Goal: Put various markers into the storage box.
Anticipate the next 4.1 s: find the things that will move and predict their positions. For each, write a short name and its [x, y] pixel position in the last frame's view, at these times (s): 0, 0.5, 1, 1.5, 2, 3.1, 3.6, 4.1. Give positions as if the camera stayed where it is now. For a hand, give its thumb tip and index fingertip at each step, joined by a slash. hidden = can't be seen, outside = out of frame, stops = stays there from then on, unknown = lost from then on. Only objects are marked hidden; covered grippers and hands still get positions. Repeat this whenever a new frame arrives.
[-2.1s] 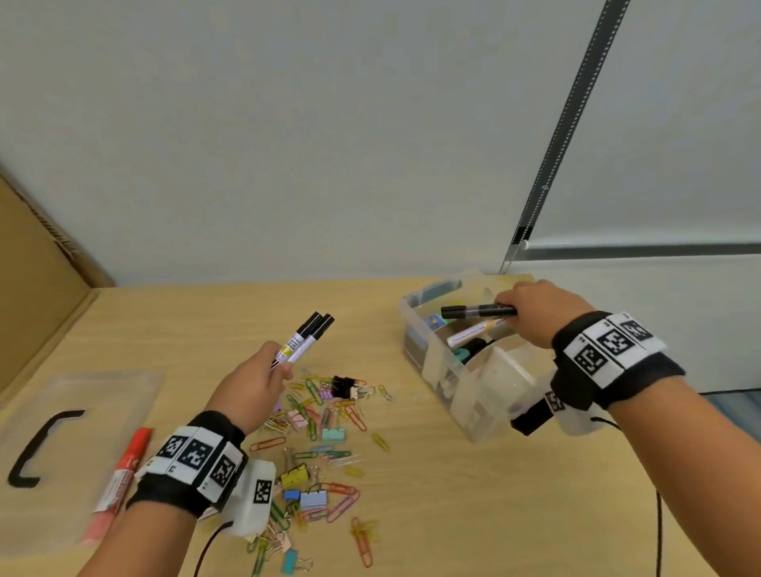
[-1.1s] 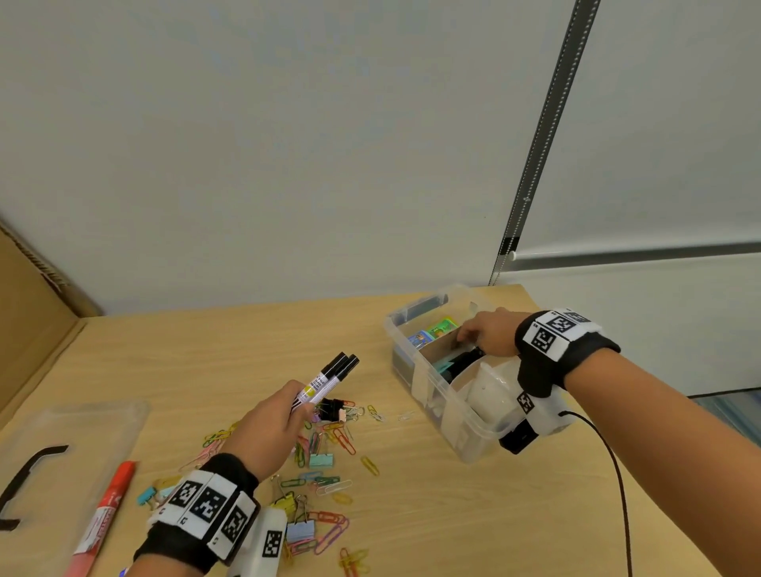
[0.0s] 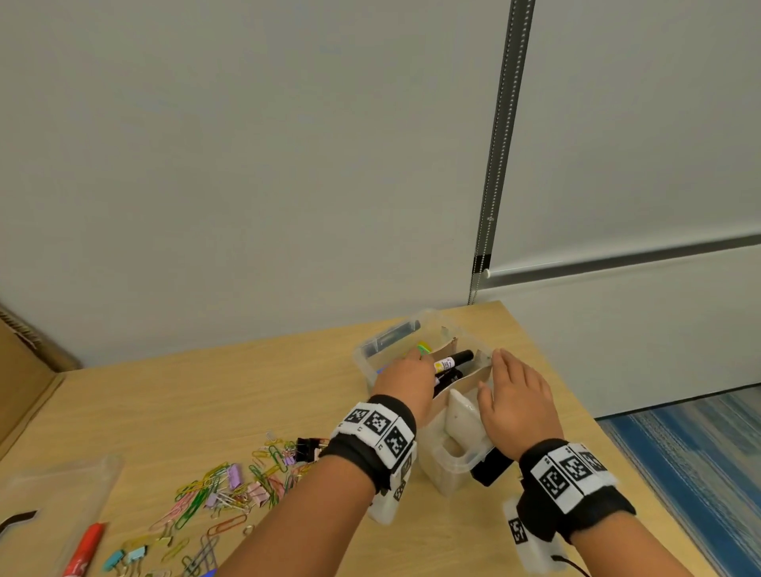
pair of white markers with black caps: [444, 365] [442, 378] [421, 391] [421, 391] [421, 391] hidden hidden hidden
blue-capped marker: hidden hidden hidden outside outside [432, 373] [436, 383] [436, 383]
red marker: [83, 552] [83, 552] [83, 552] [51, 573] [69, 564] [203, 479] [212, 483] [400, 397]
left hand: [430, 376]/[426, 361] [425, 394]/[434, 390] [269, 438]/[287, 414] [71, 565]/[74, 544] [97, 566]/[84, 559] [224, 481]/[227, 450] [232, 488]/[237, 457] [397, 409]/[399, 374]
right hand: [485, 383]/[495, 350] [481, 382]/[498, 348] [425, 396]/[428, 354] [178, 574]/[182, 566] outside [429, 365]/[451, 361] [430, 364]/[449, 353] [483, 393]/[500, 365]

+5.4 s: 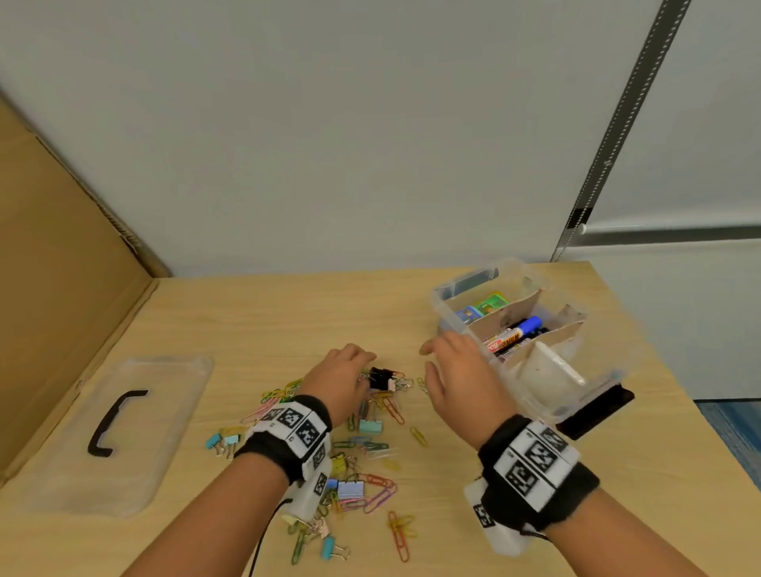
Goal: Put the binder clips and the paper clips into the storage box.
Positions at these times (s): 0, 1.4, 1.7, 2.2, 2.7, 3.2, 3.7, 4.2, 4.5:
black binder clips: [382, 379] [385, 371] [449, 351] [588, 309] hidden hidden hidden hidden hidden
mint green binder clip: [371, 426] [370, 429] [374, 425] [358, 390] [356, 384] [480, 304] hidden hidden hidden
left hand: [369, 376]/[376, 349] [352, 424]/[382, 417] [365, 426]/[386, 412] [363, 400]/[361, 379] [364, 394]/[365, 370] [486, 315]/[492, 286] [512, 317]/[537, 299] [436, 288]/[460, 273] [314, 354]/[335, 348]
right hand: [429, 365]/[419, 352] [378, 373]/[388, 363] [382, 360]/[393, 362] [580, 313]/[590, 304] [597, 343]/[613, 324] [552, 312]/[561, 290] [543, 300]/[545, 282] [536, 288]/[538, 278] [503, 302]/[504, 280]

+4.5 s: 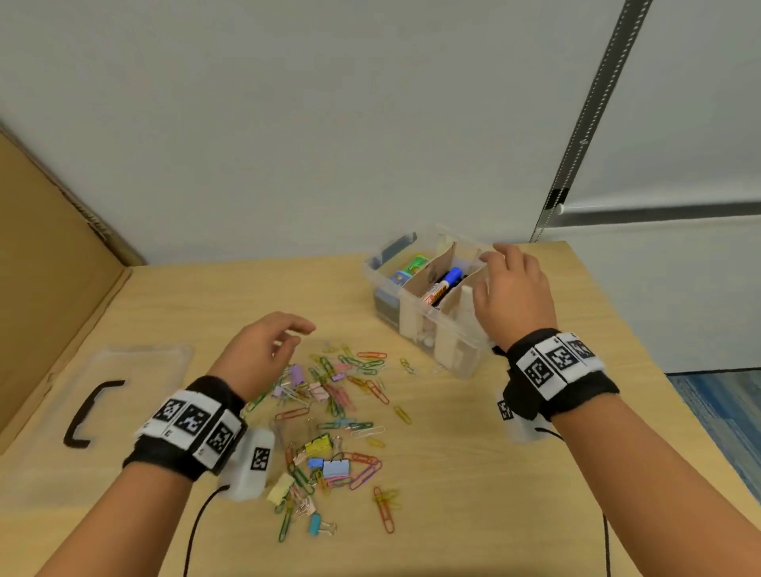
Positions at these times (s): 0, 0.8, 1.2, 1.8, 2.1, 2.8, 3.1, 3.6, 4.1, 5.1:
lavender-blue binder clip: [337, 469] [343, 456] [355, 410] hidden hidden hidden hidden hidden hidden hidden
yellow binder clip: [317, 446] [319, 441] [312, 434] hidden hidden [291, 385] [309, 388] hidden hidden hidden
left hand: [295, 336]/[316, 330] [314, 448]/[336, 426] [318, 445]/[317, 424] [288, 427]/[296, 427] [301, 456]/[312, 434] [316, 388]/[314, 375] [332, 391]/[333, 379] [423, 323]/[427, 309] [518, 287]/[519, 273] [284, 386]/[291, 368]
right hand: [483, 279]/[484, 259] [341, 461]/[325, 441] [358, 420]/[350, 407] [338, 433]/[333, 428] [313, 466]/[312, 447] [476, 271]/[481, 272] [474, 279]/[492, 280] [515, 294]/[529, 273] [517, 293]/[529, 264] [363, 358]/[354, 351]

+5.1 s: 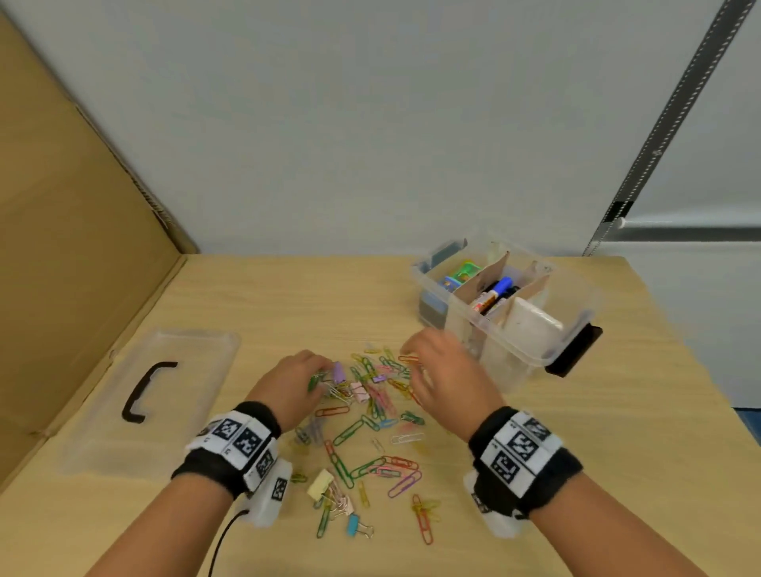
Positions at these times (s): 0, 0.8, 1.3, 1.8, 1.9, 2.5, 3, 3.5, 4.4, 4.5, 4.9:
purple binder clip: [339, 372] [335, 373] [296, 350] hidden hidden hidden hidden hidden hidden hidden hidden
small pink binder clip: [359, 391] [393, 370] hidden hidden hidden hidden hidden hidden hidden hidden hidden
small lilac binder clip: hidden hidden [325, 390] [324, 388] [324, 388] [294, 355] [328, 351] [395, 366] hidden hidden hidden
left hand: [328, 383]/[335, 365] [343, 383]/[338, 366] [299, 353]/[304, 346] [331, 383]/[322, 380] [335, 389]/[327, 387] [303, 353]/[297, 359] [335, 351]/[331, 357] [402, 369]/[397, 373] [563, 300]/[565, 279] [556, 291]/[562, 278] [488, 350]/[502, 332]
right hand: [412, 363]/[402, 355] [401, 358]/[387, 359] [377, 375]/[382, 370] [384, 380]/[385, 381] [384, 383]/[386, 383] [392, 377]/[387, 381] [568, 251]/[566, 255] [571, 308]/[580, 285] [577, 294]/[590, 270] [576, 295]/[590, 270] [548, 308]/[573, 275]

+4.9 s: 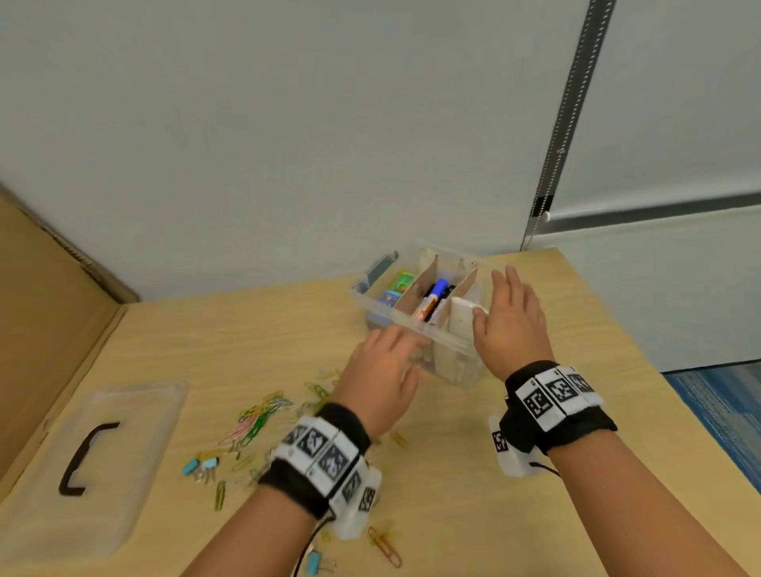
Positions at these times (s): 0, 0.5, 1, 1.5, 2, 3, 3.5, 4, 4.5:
small turquoise binder clip: [191, 466] [177, 477] [165, 486] hidden hidden hidden hidden hidden hidden
small light blue binder clip: [210, 463] [210, 463] [210, 463] [206, 473] [210, 475] [219, 462] [228, 496] hidden hidden
pale yellow binder clip: [280, 526] [280, 526] [280, 526] [280, 526] [281, 516] [328, 515] hidden hidden hidden
pale pink binder clip: [304, 544] [304, 544] [304, 544] [304, 544] [304, 540] [304, 534] [320, 520] hidden hidden
turquoise binder clip: [314, 563] [314, 563] [314, 563] [314, 563] [314, 563] [314, 563] [314, 563] [314, 549] [279, 449]
left hand: [421, 362]/[434, 342] [205, 466]/[221, 440] [195, 474]/[205, 458] [192, 459]/[202, 462] [213, 473]/[215, 466] [221, 465]/[216, 459] [238, 483]/[240, 487] [316, 566]/[314, 531] [286, 457]/[275, 448]
right hand: [479, 311]/[498, 275] [315, 427]/[305, 414] [252, 451]/[231, 447] [314, 424]/[295, 426] [263, 535]/[278, 499] [303, 540]/[304, 523] [321, 507]/[321, 507] [346, 464]/[350, 467] [406, 381]/[382, 387]

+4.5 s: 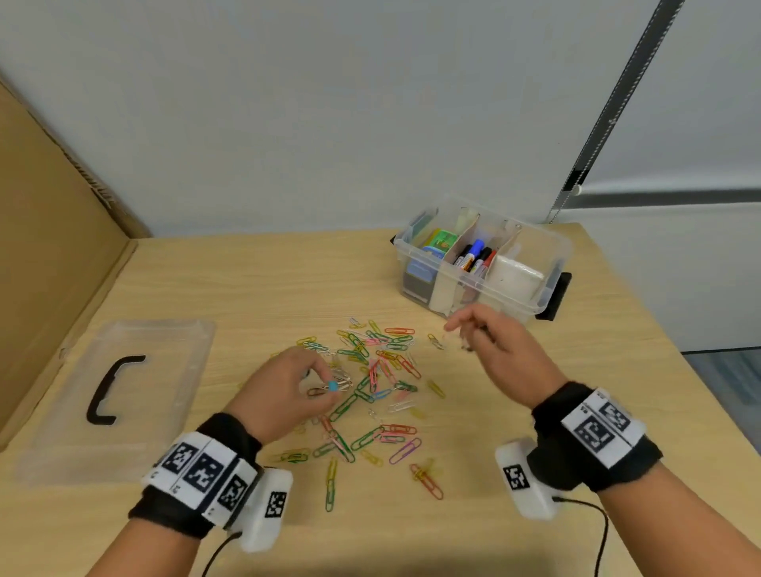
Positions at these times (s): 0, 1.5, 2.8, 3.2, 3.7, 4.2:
turquoise binder clip: [333, 385] [522, 256] hidden hidden hidden hidden
left hand: [341, 393]/[330, 384] [529, 260]/[517, 247] [322, 342]/[328, 311] [262, 393]/[266, 361] [302, 396]/[301, 364] [329, 415]/[317, 397]
right hand: [469, 326]/[447, 330] [551, 262]/[558, 237] [498, 292]/[477, 270] [446, 366]/[445, 337] [423, 444]/[427, 400] [401, 409]/[419, 389]

